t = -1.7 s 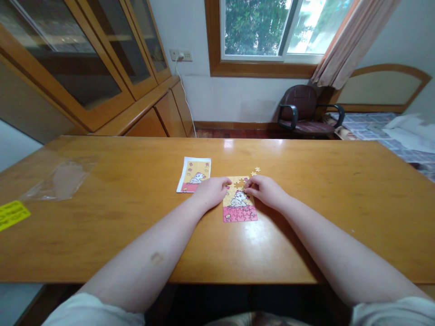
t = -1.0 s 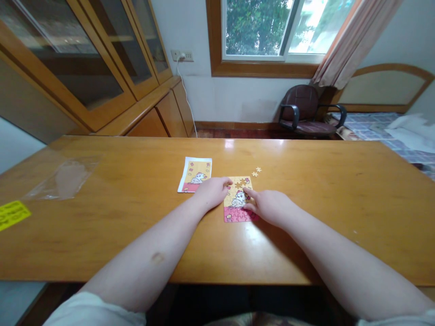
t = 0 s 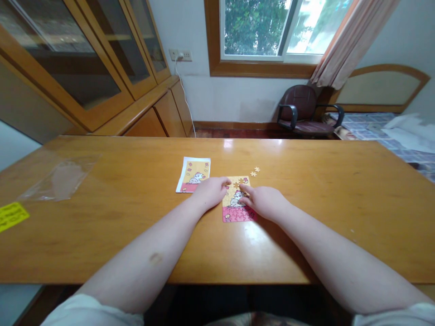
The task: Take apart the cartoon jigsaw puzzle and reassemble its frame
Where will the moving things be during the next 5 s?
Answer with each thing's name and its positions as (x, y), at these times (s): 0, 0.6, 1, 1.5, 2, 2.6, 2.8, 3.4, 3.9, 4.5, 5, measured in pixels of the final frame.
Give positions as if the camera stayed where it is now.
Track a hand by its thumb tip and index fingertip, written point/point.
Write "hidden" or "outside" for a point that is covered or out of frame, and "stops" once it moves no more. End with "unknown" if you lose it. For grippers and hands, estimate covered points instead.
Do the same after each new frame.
small yellow puzzle piece: (253, 174) (253, 174) (253, 178) (239, 185) (236, 183) (237, 185) hidden hidden hidden hidden hidden
small yellow puzzle piece: (257, 169) (257, 169) (257, 169) (257, 169) (257, 169) (257, 169) (257, 169) (257, 169) (256, 172) (244, 178) (241, 180)
right hand: (240, 199)/(241, 187) (254, 176)/(254, 176) (255, 181)/(256, 179) (240, 189)/(239, 187) (237, 184)/(236, 183) (241, 185)/(237, 189) (242, 186)/(236, 190) (247, 182)/(242, 178) (259, 176)/(255, 175) (246, 179)/(244, 178) (242, 181)/(239, 180)

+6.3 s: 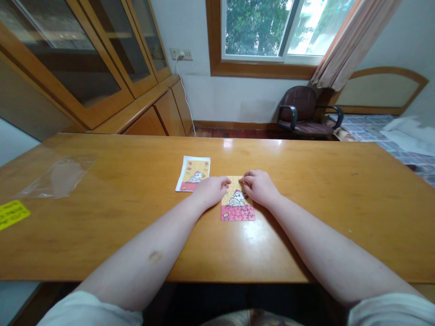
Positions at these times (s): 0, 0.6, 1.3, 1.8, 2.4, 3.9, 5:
cartoon jigsaw puzzle: (237, 198) (237, 198) (237, 198) (237, 198) (236, 199) (239, 181) (238, 174)
left hand: (223, 187)/(230, 183) (223, 187)/(230, 184) (229, 188)/(234, 184) (231, 188)/(231, 190) (232, 189)/(230, 178) (232, 194)/(230, 175) (233, 188)/(234, 170)
right hand: (243, 183)/(240, 184) (242, 184)/(239, 185) (245, 186)/(241, 184) (243, 189)/(242, 189) (240, 187)/(237, 183) (241, 198)/(243, 174) (245, 192)/(253, 167)

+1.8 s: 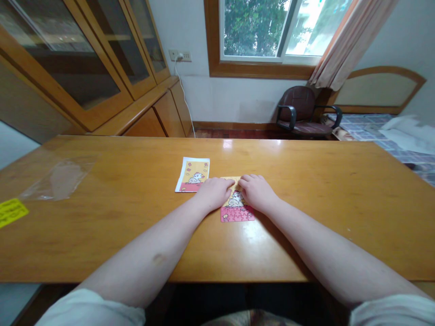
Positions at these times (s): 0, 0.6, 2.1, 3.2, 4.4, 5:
cartoon jigsaw puzzle: (237, 199) (236, 199) (238, 181) (237, 175) stops
left hand: (230, 188)/(231, 191) (231, 189)/(230, 178) (232, 194)/(229, 175) (232, 188)/(233, 170) (239, 211)/(222, 188) (239, 211)/(222, 189)
right hand: (243, 189)/(241, 189) (240, 188)/(237, 184) (241, 198)/(242, 175) (245, 192)/(253, 167) unknown

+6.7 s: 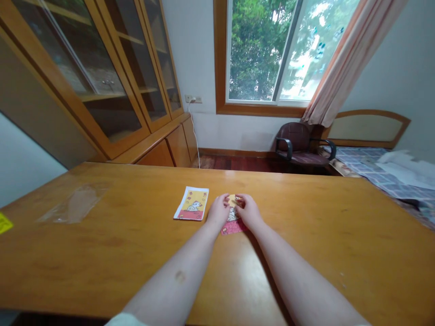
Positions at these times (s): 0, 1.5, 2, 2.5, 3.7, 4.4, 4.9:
cartoon jigsaw puzzle: (232, 215) (236, 227) stops
left hand: (226, 207)/(229, 196) (231, 208)/(237, 198) (236, 212)/(239, 202) (230, 208)/(235, 206) (231, 203)/(232, 199) (233, 202)/(234, 200) (224, 204)/(223, 200)
right hand: (238, 207)/(235, 196) (234, 208)/(232, 202) (242, 207)/(236, 207) (238, 204)/(234, 202) (238, 201)/(240, 205) stops

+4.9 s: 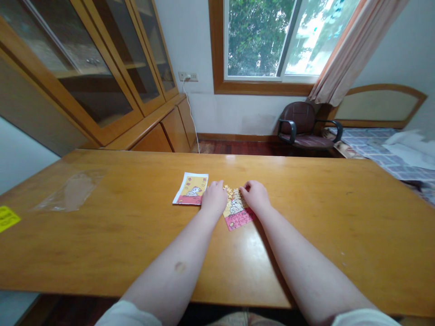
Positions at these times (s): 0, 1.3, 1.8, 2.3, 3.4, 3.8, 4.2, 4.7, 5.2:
left hand: (224, 189)/(223, 185) (228, 188)/(232, 188) (224, 188)/(230, 185) (228, 187)/(231, 183) (233, 202)/(234, 194) (238, 206)/(236, 194) (235, 207)/(239, 194) (233, 194)/(237, 190) (230, 188)/(230, 188)
right hand: (241, 188)/(244, 192) (236, 188)/(236, 187) (233, 199)/(232, 192) (237, 187)/(237, 191) (236, 189)/(237, 188) (243, 185)/(240, 183) (243, 185)/(240, 181) (242, 188)/(236, 187) (240, 189)/(238, 188)

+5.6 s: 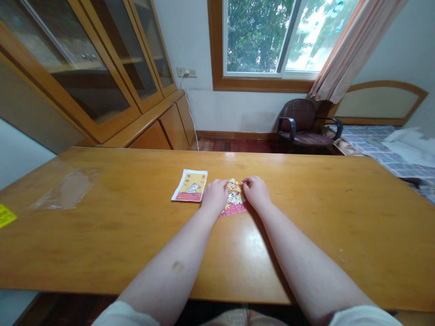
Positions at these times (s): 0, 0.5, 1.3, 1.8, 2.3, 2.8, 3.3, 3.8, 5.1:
cartoon jigsaw puzzle: (235, 198) (235, 197) (235, 195) (234, 194) (236, 194) (235, 194) (234, 194) (232, 194) (236, 189)
left hand: (228, 188)/(230, 184) (232, 193)/(233, 194) (232, 188)/(233, 184) (230, 187)/(231, 185) (231, 187)/(231, 185) (233, 188)/(235, 184) (230, 186)/(231, 187) (225, 187)/(224, 190) (236, 195)/(240, 195)
right hand: (244, 183)/(242, 184) (237, 189)/(237, 186) (235, 187)/(232, 187) (236, 185)/(234, 185) (236, 185)/(235, 187) (239, 182)/(238, 183) (234, 187)/(231, 182) (232, 194)/(232, 192) (239, 181)/(237, 185)

